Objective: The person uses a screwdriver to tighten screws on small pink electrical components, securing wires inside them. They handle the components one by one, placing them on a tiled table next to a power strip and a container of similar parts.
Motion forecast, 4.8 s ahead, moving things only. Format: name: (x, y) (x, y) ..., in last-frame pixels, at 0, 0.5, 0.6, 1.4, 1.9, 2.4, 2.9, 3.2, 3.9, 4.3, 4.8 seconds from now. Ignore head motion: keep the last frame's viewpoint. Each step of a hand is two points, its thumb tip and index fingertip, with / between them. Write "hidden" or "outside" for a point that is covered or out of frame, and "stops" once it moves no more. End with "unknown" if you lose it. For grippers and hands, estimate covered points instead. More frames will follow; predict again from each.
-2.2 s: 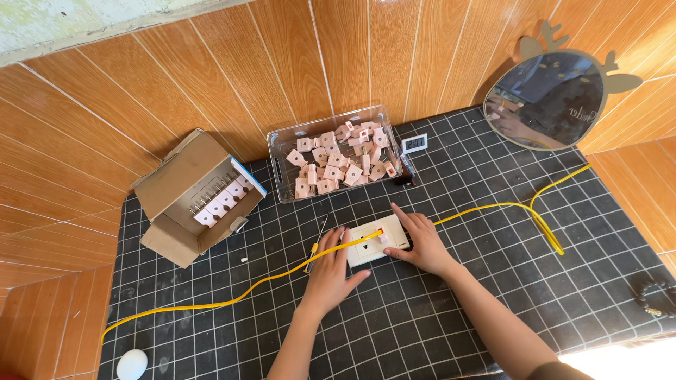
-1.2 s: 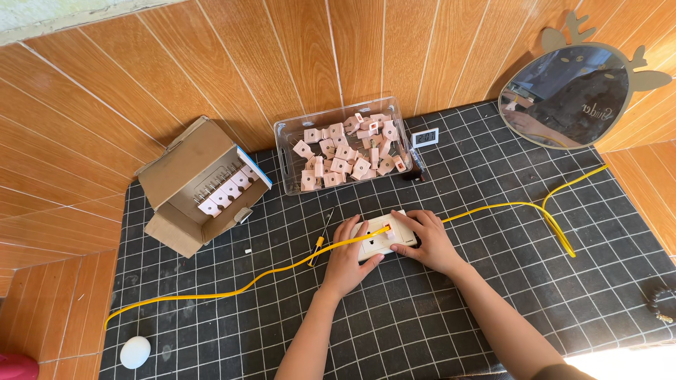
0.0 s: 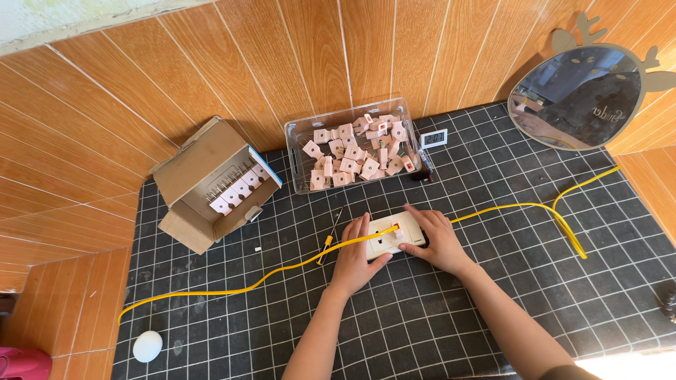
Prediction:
left hand: (389, 254)/(369, 215) (389, 254)/(370, 214) (390, 255)/(372, 215) (389, 256)/(371, 215) (389, 254)/(372, 215) (389, 255)/(373, 214) (390, 254)/(373, 214) (390, 255)/(375, 219) (389, 255)/(366, 213) (389, 254)/(369, 215) (403, 255)/(393, 228)
right hand: (399, 247)/(405, 206) (400, 247)/(405, 209) (400, 246)/(409, 202) (401, 247)/(404, 210) (400, 246)/(408, 202) (401, 246)/(403, 210) (401, 247)/(403, 208) (400, 247)/(403, 209) (399, 246)/(410, 200) (400, 246)/(411, 200) (392, 269)/(398, 228)

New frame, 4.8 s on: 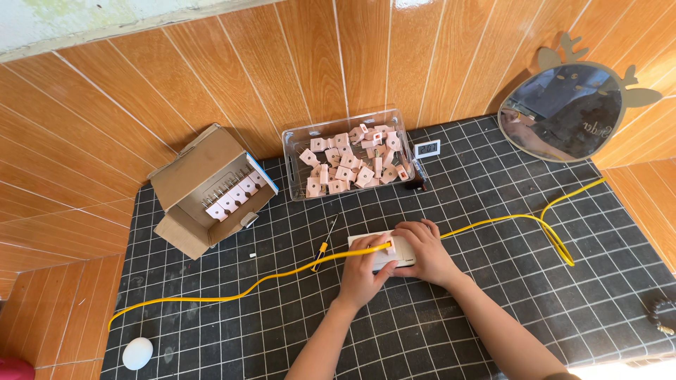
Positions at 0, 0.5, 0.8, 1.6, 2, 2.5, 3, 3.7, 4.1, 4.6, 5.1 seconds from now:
white power strip: (382, 250) (390, 240) (401, 223) (400, 212) (400, 198) stops
pink plug shell: (389, 246) (382, 250) (366, 234) (381, 243) (385, 243) (394, 247) (394, 246) (394, 241) stops
yellow-handled screwdriver: (323, 247) (323, 247) (323, 247) (323, 247) (323, 247) (323, 247) (327, 238) (324, 234) (343, 243) (353, 253) (353, 257)
yellow plug cable: (252, 288) (252, 303) (246, 290) (246, 285) (248, 283) (252, 286) stops
left hand: (397, 262)/(387, 235) (378, 258)/(373, 249) (366, 249)/(364, 235) (355, 250)/(375, 241) (363, 252)/(374, 241) (380, 259)/(383, 254) (344, 244)/(343, 241) (319, 235)/(319, 231) (343, 247)/(343, 238) (350, 258)/(353, 250) (350, 261)/(354, 254)
right hand: (387, 277)/(392, 235) (394, 263)/(401, 219) (403, 247)/(419, 203) (397, 243)/(396, 234) (398, 242)/(397, 214) (399, 238)/(388, 239) (402, 243)/(389, 232) (405, 237)/(388, 224) stops

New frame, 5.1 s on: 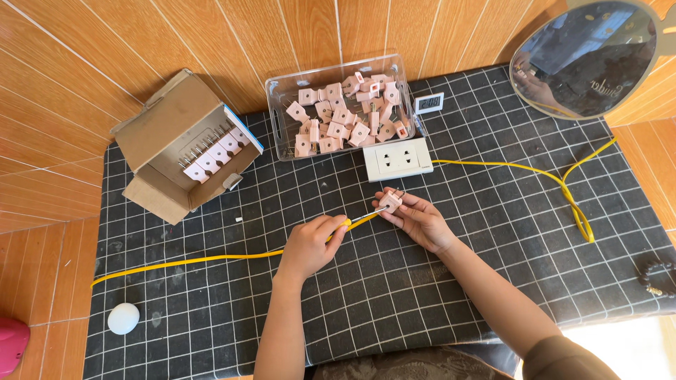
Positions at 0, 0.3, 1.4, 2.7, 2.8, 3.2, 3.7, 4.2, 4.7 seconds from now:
left hand: (343, 227)/(348, 220) (343, 227)/(348, 219) (345, 215)/(349, 212) (347, 221)/(345, 210) (350, 225)/(351, 217) (356, 227)/(357, 221) (348, 222)/(353, 215) (345, 220)/(350, 211) (340, 211)/(349, 218)

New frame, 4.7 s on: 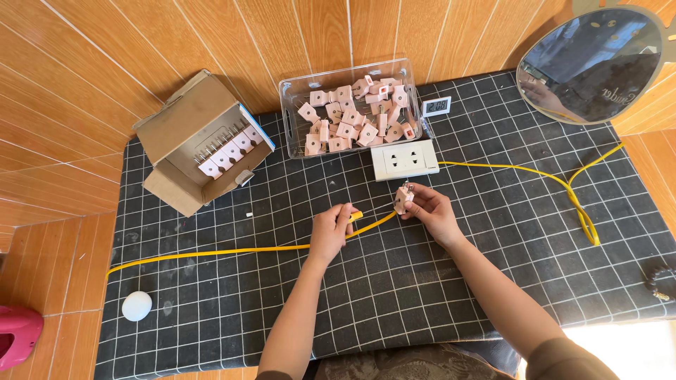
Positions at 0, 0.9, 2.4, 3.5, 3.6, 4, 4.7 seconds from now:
left hand: (349, 206)/(358, 213) (350, 207)/(358, 214) (363, 217)/(359, 210) (353, 215)/(358, 206) (348, 208)/(354, 210) stops

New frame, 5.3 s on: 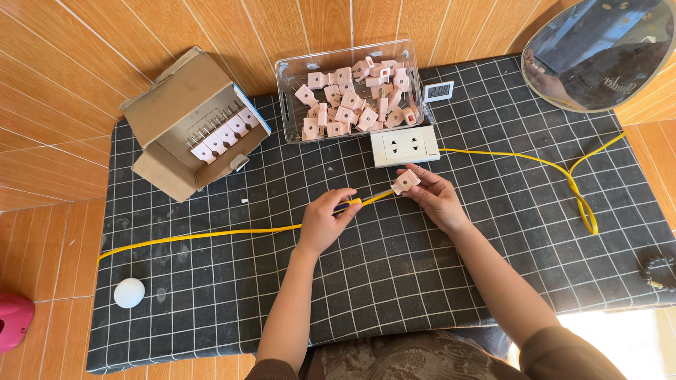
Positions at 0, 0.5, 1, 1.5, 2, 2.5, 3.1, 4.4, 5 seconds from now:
yellow-handled screwdriver: (355, 202) (361, 203) (361, 202) (354, 201) (355, 199) (353, 202) (354, 201) (369, 219) (366, 217)
left hand: (359, 203)/(356, 193) (363, 205)/(364, 201) (361, 205)/(361, 199) (364, 206)/(359, 192) (357, 204)/(361, 194) (350, 192)/(357, 197) (350, 193)/(357, 198) (373, 225)/(373, 220) (372, 222)/(372, 217)
right hand: (411, 188)/(407, 164) (411, 190)/(407, 164) (406, 194)/(406, 168) (402, 197)/(403, 172) (401, 197)/(404, 174) (400, 199)/(403, 175) (401, 195)/(403, 175) (413, 178)/(406, 178) (418, 175)/(412, 173)

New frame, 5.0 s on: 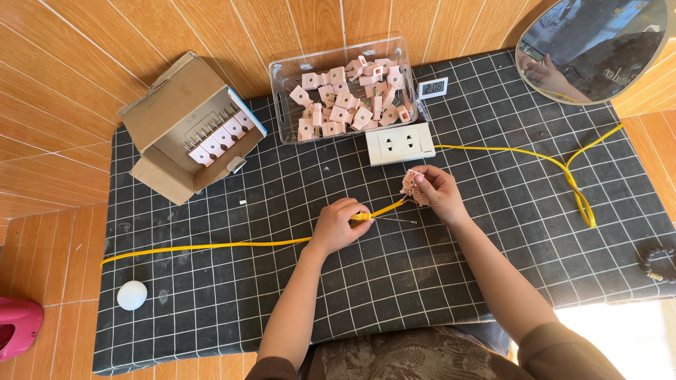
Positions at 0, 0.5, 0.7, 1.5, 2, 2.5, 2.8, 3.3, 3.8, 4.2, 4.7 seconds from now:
pink plug shell: (413, 185) (407, 189) (406, 186) (406, 186) (397, 191) (402, 190) (394, 189) (386, 185) (386, 185) (384, 188) (403, 179)
pink plug cover half: (419, 196) (414, 198) (411, 197) (417, 190) (413, 192) (409, 194) (413, 190) (420, 185) (436, 180) (437, 180) hidden
left hand: (370, 221)/(369, 216) (367, 215)/(366, 210) (366, 214)/(365, 209) (362, 211)/(361, 207) stops
right hand: (414, 174)/(409, 172) (413, 177)/(399, 169) (405, 192)/(400, 169) (418, 194)/(402, 177) (397, 200)/(391, 188) (409, 196)/(395, 176) (409, 194)/(394, 176) (414, 189)/(410, 176) (431, 169)/(435, 157) (392, 205)/(379, 183) (401, 192)/(401, 168)

